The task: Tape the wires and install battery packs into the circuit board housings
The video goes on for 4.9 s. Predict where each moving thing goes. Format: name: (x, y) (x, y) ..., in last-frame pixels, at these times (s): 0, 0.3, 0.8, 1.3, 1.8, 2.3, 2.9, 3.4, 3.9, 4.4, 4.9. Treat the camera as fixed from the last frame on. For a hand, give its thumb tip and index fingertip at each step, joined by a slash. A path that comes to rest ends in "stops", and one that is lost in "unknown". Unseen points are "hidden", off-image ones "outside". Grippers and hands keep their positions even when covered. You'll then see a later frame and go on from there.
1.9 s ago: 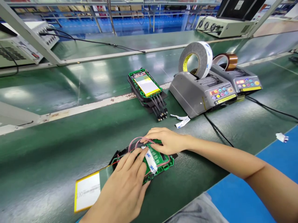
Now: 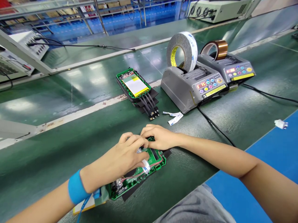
white tape backing strip: (145, 164) (145, 167) (147, 169) (142, 165) (137, 160) (122, 152) (169, 116) (169, 116) (169, 116) hidden hidden
left hand: (147, 159)/(147, 159) (148, 157)/(144, 159) (146, 162)/(147, 166) (146, 165)/(144, 173) (127, 165)/(135, 170) (104, 150)/(109, 154) (155, 118)/(158, 111) (124, 157)/(122, 159) (110, 171)/(120, 161) (116, 168)/(130, 156) (120, 165)/(134, 152)
right hand: (144, 145)/(144, 147) (144, 145)/(146, 146) (143, 144)/(140, 144) (142, 145)/(140, 145) (142, 146)/(140, 145) (142, 147)/(139, 145) (144, 146)/(139, 144) (151, 152)/(143, 142) (151, 148)/(142, 141) (153, 143)/(145, 142) (153, 142)/(147, 142)

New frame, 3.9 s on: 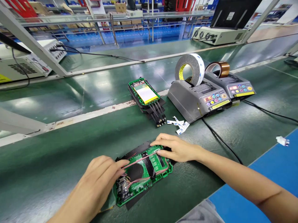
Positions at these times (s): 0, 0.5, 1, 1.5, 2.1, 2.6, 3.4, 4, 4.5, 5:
silver battery pack with yellow edges: (108, 202) (108, 202) (108, 202) (108, 202) (108, 202) (108, 202) (108, 202) (88, 204) (116, 189) (144, 175)
green circuit board housing: (143, 173) (144, 172) (145, 172) (144, 173) (143, 172) (142, 175) (141, 176) (140, 174) (128, 185) (135, 178)
left hand: (119, 173)/(129, 164) (124, 171)/(137, 161) (128, 169)/(141, 157) (127, 173)/(142, 157) (126, 174)/(140, 160) (129, 173)/(140, 162) (124, 180)/(135, 158) (84, 213)/(91, 181) (90, 211)/(92, 168) (122, 177)/(127, 172)
right hand: (159, 153)/(150, 146) (161, 149)/(152, 148) (160, 149)/(154, 148) (154, 155)/(148, 150) (153, 171)/(146, 156) (152, 172)/(145, 156) (153, 182)/(146, 158) (148, 172)/(144, 158) outside/(100, 170) (146, 208)/(131, 163)

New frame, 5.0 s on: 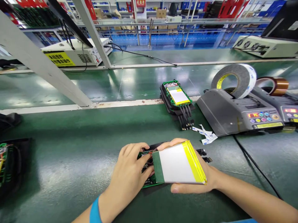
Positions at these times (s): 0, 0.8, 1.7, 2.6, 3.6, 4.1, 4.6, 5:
silver battery pack with yellow edges: (178, 164) (183, 162) (184, 160) (178, 161) (175, 163) (174, 164) (171, 165) (170, 165)
left hand: (147, 162)/(152, 159) (150, 161)/(151, 162) (147, 177)/(152, 153) (148, 173)/(151, 161) (147, 171)/(147, 160) (149, 170)/(148, 162) (147, 172)/(143, 167) (145, 170)/(151, 175)
right hand: (174, 194)/(169, 150) (184, 190)/(187, 147) (186, 186)/(190, 147) (182, 181)/(175, 144) (179, 177)/(171, 154) (177, 178)/(171, 157) (173, 179)/(168, 158) (174, 179)/(167, 158)

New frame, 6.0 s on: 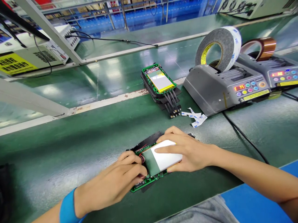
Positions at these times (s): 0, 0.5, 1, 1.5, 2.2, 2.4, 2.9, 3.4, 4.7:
silver battery pack with yellow edges: (162, 157) (160, 162) (160, 162) (159, 163) (159, 165) (159, 165) (158, 166) (158, 166) (154, 166)
green circuit board housing: (153, 164) (152, 168) (152, 168) (151, 168) (150, 170) stops
left hand: (138, 178)/(142, 180) (136, 176)/(145, 179) (137, 157)/(137, 145) (137, 162)/(140, 148) (140, 176)/(140, 151) (139, 169)/(141, 150) (136, 166)/(139, 147) (138, 166)/(138, 149) (137, 171)/(135, 149)
right hand: (168, 174)/(158, 153) (164, 176)/(156, 156) (163, 175)/(155, 157) (164, 175)/(156, 159) (163, 175)/(155, 160) (163, 175)/(155, 160) (162, 175)/(153, 162) (161, 177)/(154, 161) (158, 174)/(147, 161)

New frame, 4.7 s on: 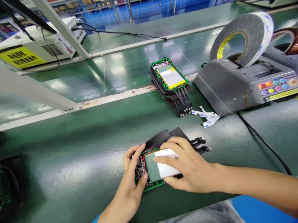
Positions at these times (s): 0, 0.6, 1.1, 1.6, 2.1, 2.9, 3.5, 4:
silver battery pack with yellow edges: (163, 165) (168, 161) (171, 157) (171, 159) (160, 168) (163, 161) (166, 167) (166, 167)
green circuit board housing: (158, 168) (165, 163) (168, 159) (167, 162) (157, 169) (158, 170) (162, 170) (161, 172)
left hand: (145, 169)/(144, 147) (157, 176)/(160, 156) (157, 169)/(165, 155) (156, 170)/(162, 154) (135, 171)/(141, 160) (139, 179)/(144, 164) (138, 157)/(142, 144) (142, 153)/(147, 146)
right hand: (167, 174)/(156, 159) (185, 160)/(175, 136) (181, 160)/(172, 138) (183, 157)/(174, 136) (159, 165)/(150, 155) (155, 190)/(150, 186) (153, 150)/(150, 148) (149, 153)/(148, 154)

